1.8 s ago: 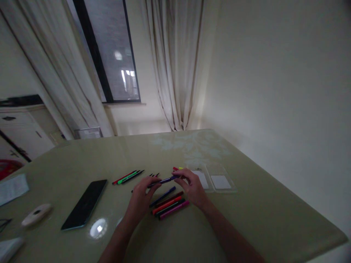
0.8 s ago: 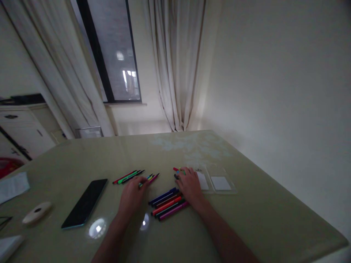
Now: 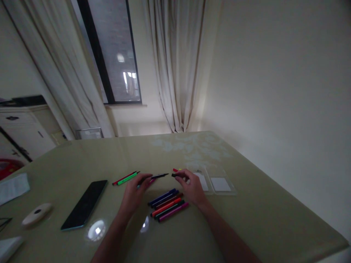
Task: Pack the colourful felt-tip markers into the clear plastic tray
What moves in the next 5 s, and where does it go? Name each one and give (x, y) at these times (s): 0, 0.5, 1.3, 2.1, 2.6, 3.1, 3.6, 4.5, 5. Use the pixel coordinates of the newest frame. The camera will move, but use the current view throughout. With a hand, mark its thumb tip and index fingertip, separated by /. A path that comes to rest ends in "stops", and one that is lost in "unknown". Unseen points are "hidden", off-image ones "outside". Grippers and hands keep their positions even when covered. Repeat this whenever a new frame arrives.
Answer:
black marker: (156, 178) (163, 180) (161, 194) stops
red marker: (124, 178) (124, 178) (124, 178) (137, 171) (165, 176) (168, 180) (161, 187) (157, 182) (157, 182)
red marker cap: (175, 170) (175, 170) (175, 170) (178, 176) (180, 174) (179, 176) hidden hidden hidden
left hand: (149, 178)/(151, 176) (156, 181)/(158, 179) (144, 179)/(144, 181) (134, 176)/(135, 175) (155, 180)/(156, 178) (160, 185)/(161, 183) (151, 187)/(151, 190) (138, 184)/(141, 187) (135, 184)/(136, 188)

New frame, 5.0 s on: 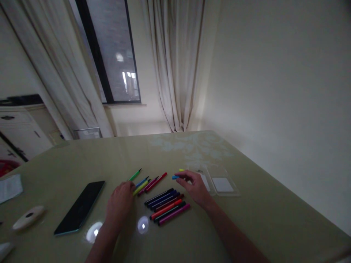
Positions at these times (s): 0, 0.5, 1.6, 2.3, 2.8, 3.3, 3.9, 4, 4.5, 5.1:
red marker: (156, 183) (156, 183) (156, 183) (159, 180) (160, 191) stops
light blue marker: (140, 183) (161, 180) (166, 183) (162, 196) stops
bright green marker: (134, 176) (134, 176) (134, 176) (134, 176) (134, 176) (134, 177) (156, 173) (161, 175) (168, 180) (159, 190)
green marker cap: hidden hidden hidden (185, 174) (185, 174) (183, 174) (180, 174) (181, 173) (178, 177) hidden
left hand: (133, 185)/(135, 189) (156, 183)/(159, 181) (159, 187)/(160, 184) (155, 187)/(158, 188) (149, 186)/(153, 189) (128, 181)/(131, 178) (149, 178)/(150, 176) (153, 179)/(153, 178) (158, 184)/(159, 182) (155, 189)/(155, 189)
right hand: (177, 178)/(175, 176) (181, 174)/(178, 171) (176, 180)/(174, 178) (187, 176)/(185, 176) (187, 177)/(185, 174) (181, 180)/(180, 181) (181, 176)/(179, 174) (181, 174)/(179, 172) (180, 177)/(176, 175) (184, 173)/(181, 171)

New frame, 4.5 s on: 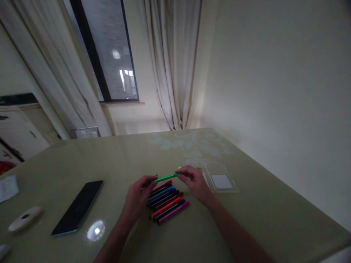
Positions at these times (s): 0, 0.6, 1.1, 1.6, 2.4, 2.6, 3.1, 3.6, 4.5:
bright green marker: (166, 178) (158, 188) (159, 191) stops
yellow marker: hidden hidden (142, 184) (159, 181) (165, 183) (168, 182) (161, 193) stops
yellow marker cap: (179, 168) (179, 168) (179, 175) (175, 175) (173, 181) (175, 179) hidden hidden hidden
pink marker cap: hidden hidden hidden hidden hidden hidden hidden (190, 168) (187, 175)
left hand: (157, 182)/(158, 180) (154, 188)/(155, 188) (136, 186)/(136, 187) (156, 183)/(157, 183) (159, 186)/(161, 186) (161, 185)/(163, 186) (144, 184)/(146, 186) (143, 185)/(145, 187) (144, 181)/(145, 184)
right hand: (179, 175)/(176, 172) (184, 170)/(180, 168) (181, 175)/(179, 174) (176, 175)/(175, 174) (174, 178)/(172, 179) (177, 173)/(175, 176) (183, 177)/(183, 176) (191, 176)/(187, 172) (187, 174)/(184, 171)

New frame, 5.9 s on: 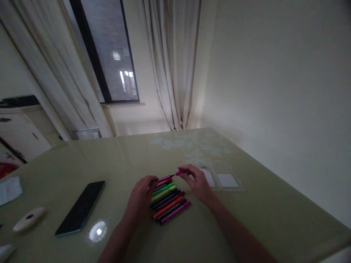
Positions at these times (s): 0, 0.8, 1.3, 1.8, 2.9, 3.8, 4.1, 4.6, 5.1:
red marker: (163, 183) (163, 183) (163, 183) (168, 179) (141, 183) stops
bright green marker: (162, 188) (162, 188) (162, 188) (171, 188) (138, 205) stops
deep pink marker: (165, 178) (161, 181) (163, 180) (165, 175) (142, 174) stops
magenta marker: (175, 213) (175, 213) (175, 213) (181, 200) (160, 190) (175, 202) (188, 179) (181, 189) (181, 190)
dark green marker: (172, 210) (172, 210) (172, 210) (172, 210) (172, 210) (172, 210) (172, 210) (172, 210) (132, 202)
orange marker: (168, 207) (168, 207) (168, 207) (176, 197) hidden (133, 230) stops
dark blue marker: (165, 197) (165, 197) (165, 197) (174, 189) hidden (140, 197) stops
clear plastic tray: (217, 177) (217, 177) (220, 178) (215, 176) (195, 183) (202, 188) stops
left hand: (157, 182)/(159, 182) (155, 182)/(156, 183) (156, 184)/(157, 180) (184, 196)/(169, 175) (163, 183)/(163, 184) (166, 175)/(165, 174) (175, 191)/(176, 181) (181, 203)/(183, 188) (164, 186)/(166, 185)
right hand: (179, 174)/(177, 169) (186, 167)/(185, 165) (203, 158)/(198, 163) (207, 166)/(207, 165) (191, 174)/(188, 173) (169, 185)/(169, 180) (183, 171)/(185, 169) (178, 179)/(178, 178) (179, 176)/(177, 179)

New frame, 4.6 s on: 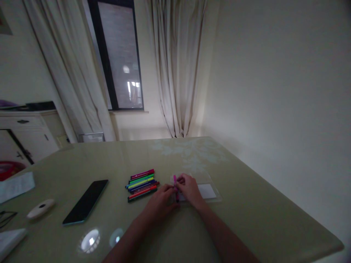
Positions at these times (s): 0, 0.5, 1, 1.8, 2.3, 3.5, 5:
dark green marker: (143, 196) (131, 200) (155, 196) (182, 177) (181, 188) stops
orange marker: (142, 193) (142, 193) (142, 193) (142, 193) (142, 193) (140, 201) (188, 181)
left hand: (176, 205)/(179, 192) (161, 188)/(163, 188) (160, 176)/(159, 176) (173, 187)/(172, 179) (178, 206)/(180, 187) (160, 189)/(163, 191) (176, 194)/(176, 184)
right hand: (175, 183)/(175, 182) (176, 180)/(175, 183) (174, 177)/(173, 181) (179, 174)/(180, 173) (179, 184)/(179, 179) (178, 183)/(179, 185) (181, 178)/(180, 178)

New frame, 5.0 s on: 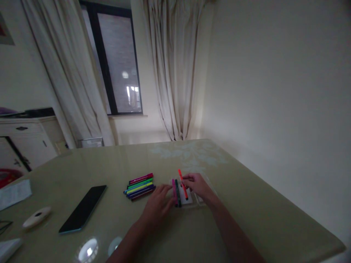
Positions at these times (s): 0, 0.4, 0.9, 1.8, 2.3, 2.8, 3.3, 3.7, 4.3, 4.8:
dark purple marker: (141, 192) (141, 192) (141, 192) (141, 192) (141, 192) (141, 192) (153, 188) (156, 194) (185, 180) (186, 190)
orange marker: (183, 184) (182, 191) stops
brown marker: (143, 195) (143, 195) (155, 189) (163, 199) (186, 182) (183, 190) (182, 193) stops
left hand: (175, 198)/(175, 188) (177, 210)/(185, 198) (156, 190)/(159, 190) (159, 181)/(159, 180) (174, 199)/(174, 186) (177, 209)/(187, 200) (153, 189)/(156, 189) (157, 179)/(157, 175) (175, 195)/(176, 186) (182, 214)/(189, 200)
right hand: (180, 181)/(179, 182) (180, 189)/(181, 188) (181, 183)/(181, 186) (170, 186)/(171, 191) (182, 180)/(182, 180) (184, 190)/(184, 189) (183, 184)/(183, 188) (173, 183)/(174, 188) (183, 179)/(183, 179) (187, 190)/(188, 190)

